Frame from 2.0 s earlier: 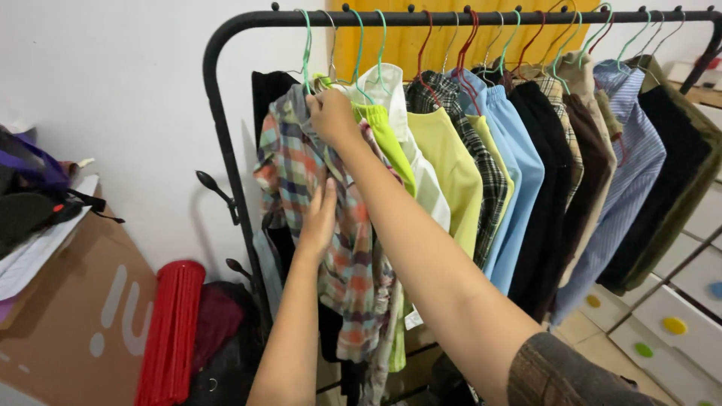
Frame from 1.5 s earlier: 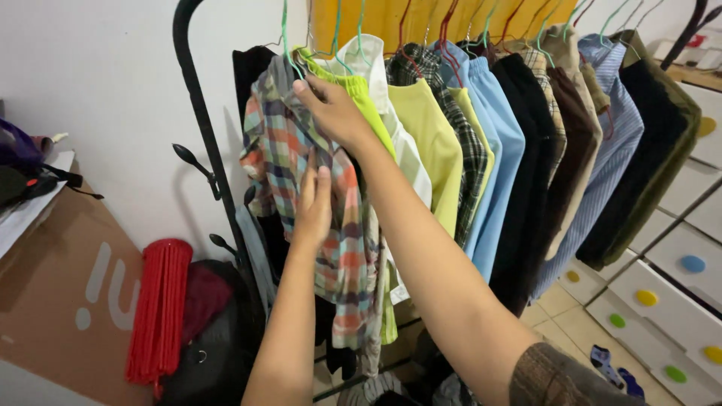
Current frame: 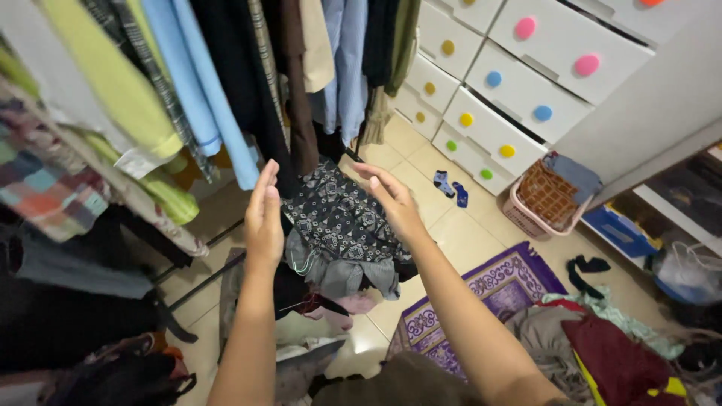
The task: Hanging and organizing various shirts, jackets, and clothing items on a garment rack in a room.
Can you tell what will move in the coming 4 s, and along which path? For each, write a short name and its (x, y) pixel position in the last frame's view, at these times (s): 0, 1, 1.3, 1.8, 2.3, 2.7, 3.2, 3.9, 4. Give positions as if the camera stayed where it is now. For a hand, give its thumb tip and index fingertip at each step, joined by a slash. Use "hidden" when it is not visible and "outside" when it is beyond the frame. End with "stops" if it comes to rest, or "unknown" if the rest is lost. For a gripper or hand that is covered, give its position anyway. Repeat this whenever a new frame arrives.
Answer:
black patterned collared shirt on hanger: (338, 217) (338, 217) (338, 217) (338, 217) (338, 217) (352, 213) (365, 201) (353, 171) (351, 166)
left hand: (270, 187)/(270, 164) (337, 203)/(336, 189) (337, 215)/(335, 204) (333, 236)/(321, 225) (333, 262)/(313, 251) (340, 251)/(326, 246) (354, 211)/(345, 196) (376, 187)/(369, 178) (376, 181)/(368, 176)
right hand: (372, 179)/(357, 168) (382, 198)/(374, 188) (372, 212)/(365, 202) (359, 228)/(355, 218) (350, 255)/(344, 241) (347, 259)/(340, 239) (353, 233)/(354, 228) (376, 189)/(371, 193) (381, 180)/(377, 181)

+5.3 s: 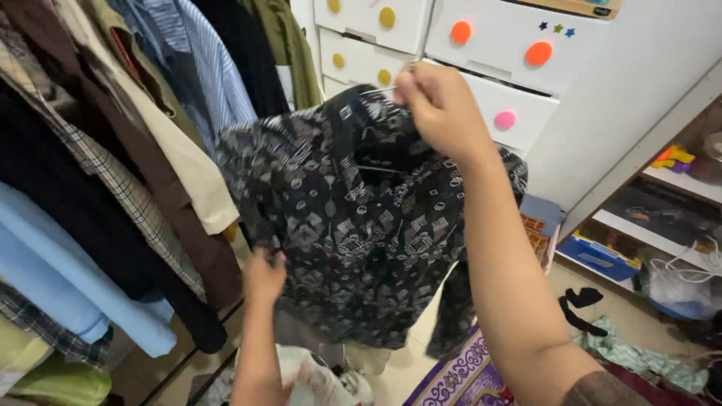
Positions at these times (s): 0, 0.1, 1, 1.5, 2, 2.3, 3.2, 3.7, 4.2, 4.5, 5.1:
black patterned collared shirt on hanger: (361, 231) (366, 224) (310, 208) (314, 160) (282, 125) (263, 114) (234, 91) (240, 109) stops
left hand: (281, 257)/(272, 257) (251, 211)/(219, 198) (255, 93)/(258, 97) (239, 43)/(240, 45) (202, 41)/(172, 26) (196, 37)/(176, 27) (160, 28)/(147, 29) (182, 25)/(164, 18) (216, 105)/(199, 98) (250, 152)/(232, 143) (292, 236)/(281, 223)
right hand: (402, 79)/(404, 99) (383, 89)/(388, 109) (364, 103)/(374, 99) (335, 54)/(348, 66) (251, 44)/(249, 54) (228, 34)/(221, 41) outside (198, 9)/(198, 3) (262, 100)/(255, 91) (296, 152)/(286, 139) (337, 224)/(327, 212)

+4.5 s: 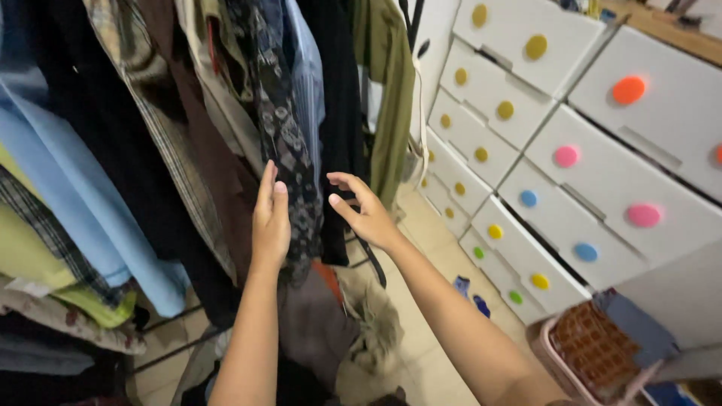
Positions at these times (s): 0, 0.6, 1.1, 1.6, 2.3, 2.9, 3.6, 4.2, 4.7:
gray-brown top on green hanger: (314, 327) (314, 327) (314, 327) (314, 327) (314, 327) (308, 332) (307, 376) outside outside
orange top and dark patterned garment on hangers: (327, 280) (327, 280) (327, 280) (327, 280) (327, 280) (327, 280) (295, 324) (279, 339) (210, 330)
left hand: (279, 183)/(270, 163) (296, 282)/(294, 260) (304, 340)/(301, 319) (324, 342)/(321, 325) (346, 349)/(342, 333) (334, 350)/(331, 344) (309, 350)/(300, 359) (295, 347)/(286, 367) (283, 325)/(274, 359)
right hand: (332, 198)/(329, 177) (349, 292)/(346, 271) (350, 341)/(347, 322) (359, 349)/(359, 330) (363, 356)/(374, 335) (361, 357)/(371, 339) (335, 384)/(332, 362) (319, 362)/(309, 365) (311, 328)/(301, 342)

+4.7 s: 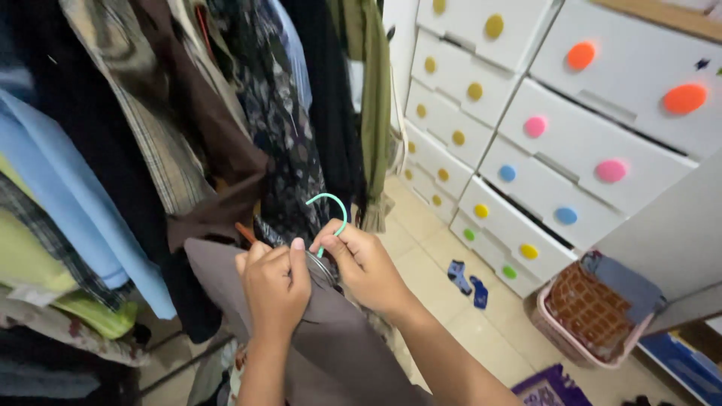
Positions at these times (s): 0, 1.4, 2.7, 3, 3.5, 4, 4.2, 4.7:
gray-brown top on green hanger: (316, 338) (290, 286) (271, 293) (261, 290) (318, 279) (369, 210) (367, 181) (435, 156)
orange top and dark patterned garment on hangers: (248, 233) hidden (466, 317) stops
left hand: (302, 243)/(297, 273) (248, 155)/(228, 171) (224, 187)/(202, 199) (226, 195)/(203, 205) (264, 181)/(245, 185) (291, 154)/(282, 145) (310, 119)/(306, 112) (405, 66)/(408, 55)
right hand: (325, 238)/(319, 252) (269, 156)/(271, 152) (330, 166)/(330, 168) (307, 166)/(304, 175) (299, 182)/(302, 177) (407, 114)/(408, 119) (432, 90)/(435, 91) (547, 49)/(554, 48)

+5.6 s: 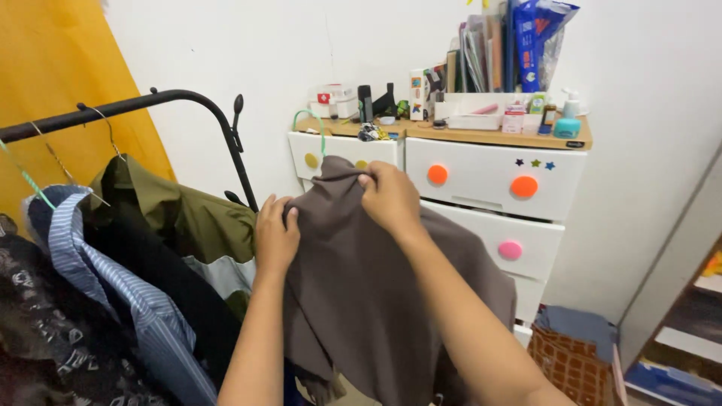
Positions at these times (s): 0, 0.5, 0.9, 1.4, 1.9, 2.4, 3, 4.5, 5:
gray-brown top on green hanger: (378, 288) (328, 273) (312, 278) (283, 271) (290, 261) (301, 277) (281, 259) (272, 307) (272, 307)
left hand: (293, 211)/(286, 198) (211, 227)/(171, 224) (189, 226)/(157, 225) (221, 213)/(182, 207) (222, 220)/(181, 209) (225, 224)/(187, 213) (224, 221)/(192, 211) (260, 379)/(241, 363) outside
right hand: (363, 177)/(366, 177) (290, 183)/(294, 193) (254, 176)/(260, 188) (216, 165)/(217, 176) (211, 159)/(218, 171) (235, 184)/(239, 194) (204, 152)/(209, 162) (298, 363)/(290, 351) outside

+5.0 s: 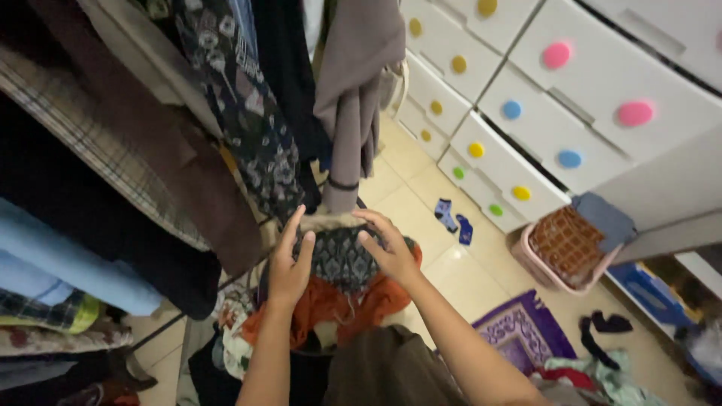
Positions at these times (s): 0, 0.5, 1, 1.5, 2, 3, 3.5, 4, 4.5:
orange top and dark patterned garment on hangers: (338, 282) (338, 282) (338, 282) (338, 282) (325, 321) (330, 360) (299, 338) (299, 364) (279, 343)
left hand: (314, 230)/(302, 206) (326, 302)/(322, 280) (333, 327)/(332, 312) (339, 350)/(336, 337) (341, 342)/(341, 332) (325, 275)/(320, 260) (242, 234)/(166, 196) (115, 190)/(97, 169) (86, 129)/(73, 116)
right hand: (362, 234)/(356, 214) (362, 310)/(357, 291) (352, 339)/(348, 322) (347, 356)/(351, 335) (349, 333)/(347, 319) (341, 268)/(341, 265) (252, 159)/(258, 163) (85, 131)/(112, 133) (161, 173)/(175, 150)

